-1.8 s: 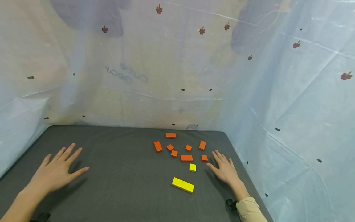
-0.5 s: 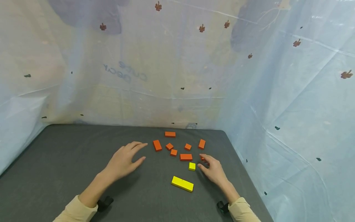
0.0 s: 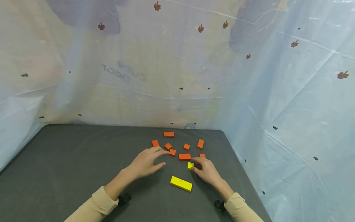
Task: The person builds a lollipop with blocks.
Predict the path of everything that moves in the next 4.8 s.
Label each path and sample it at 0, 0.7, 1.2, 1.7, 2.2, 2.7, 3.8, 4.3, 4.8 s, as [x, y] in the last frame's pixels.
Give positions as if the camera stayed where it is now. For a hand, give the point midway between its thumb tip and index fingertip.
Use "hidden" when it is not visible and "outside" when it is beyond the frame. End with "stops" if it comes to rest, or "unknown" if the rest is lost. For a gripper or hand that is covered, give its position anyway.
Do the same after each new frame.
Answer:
long yellow block: [181, 184] [181, 184] [182, 184] [174, 181] [148, 176] [139, 173] [137, 176] [137, 179] [136, 183]
small yellow square block: [191, 166] [191, 166] [191, 166] [186, 163] [173, 161] [163, 162] [145, 158] [142, 160] [140, 166]
left hand: [165, 160] [174, 180] [174, 184] [167, 178] [143, 171] [134, 169] [135, 177] [134, 186] [134, 190]
right hand: [189, 164] [188, 167] [188, 167] [183, 164] [171, 162] [160, 163] [142, 158] [139, 161] [138, 165]

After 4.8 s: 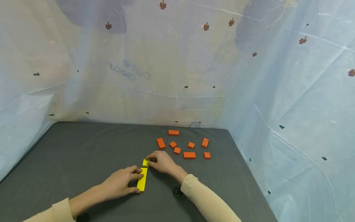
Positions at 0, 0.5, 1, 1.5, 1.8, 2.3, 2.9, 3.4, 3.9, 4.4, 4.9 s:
right hand: [143, 162] [142, 164] [141, 165] [141, 165] [141, 165] [141, 165] [148, 159] [178, 151] [190, 157] [190, 157] [187, 157]

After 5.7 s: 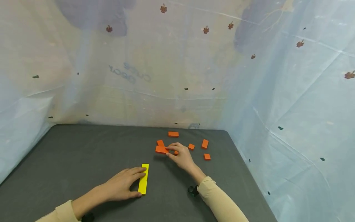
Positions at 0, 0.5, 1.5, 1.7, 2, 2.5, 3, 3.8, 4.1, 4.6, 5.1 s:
orange rectangular block: [162, 150] [150, 155] [146, 161] stops
small orange square block: [176, 152] [176, 152] [176, 152] [176, 152] [176, 152] [176, 152] [176, 152] [176, 153] [172, 151] [157, 150] [148, 153]
right hand: [163, 152] [151, 157] [147, 162] [147, 162] [147, 162] [166, 152] [174, 154] [173, 154] [169, 152] [155, 151] [146, 154]

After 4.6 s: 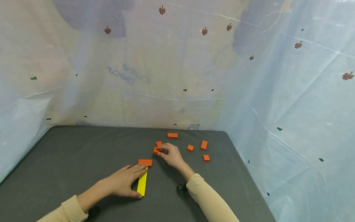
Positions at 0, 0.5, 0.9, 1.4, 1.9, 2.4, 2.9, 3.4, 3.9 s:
small orange square block: [156, 151] [147, 155] [144, 156] stops
right hand: [154, 152] [145, 155] [142, 157] [141, 157] [141, 157] [146, 153] [165, 145] [169, 147] [169, 148]

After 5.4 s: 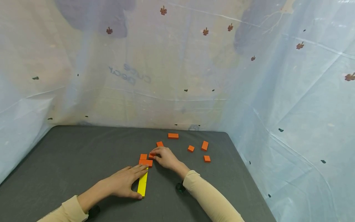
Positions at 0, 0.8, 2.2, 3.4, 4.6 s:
orange rectangular block: [160, 144] [160, 144] [160, 144] [161, 147] [142, 149]
right hand: [149, 156] [148, 156] [150, 154] [157, 148] [139, 150]

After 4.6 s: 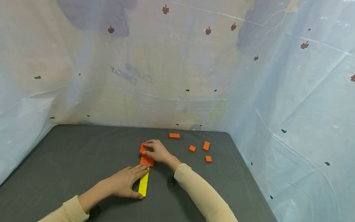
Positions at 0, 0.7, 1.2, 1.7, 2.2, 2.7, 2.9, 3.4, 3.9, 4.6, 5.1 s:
right hand: [140, 149] [136, 151] [136, 153] [137, 150] [137, 152] [137, 152] [139, 151] [160, 144] [190, 143] [205, 146] [205, 147]

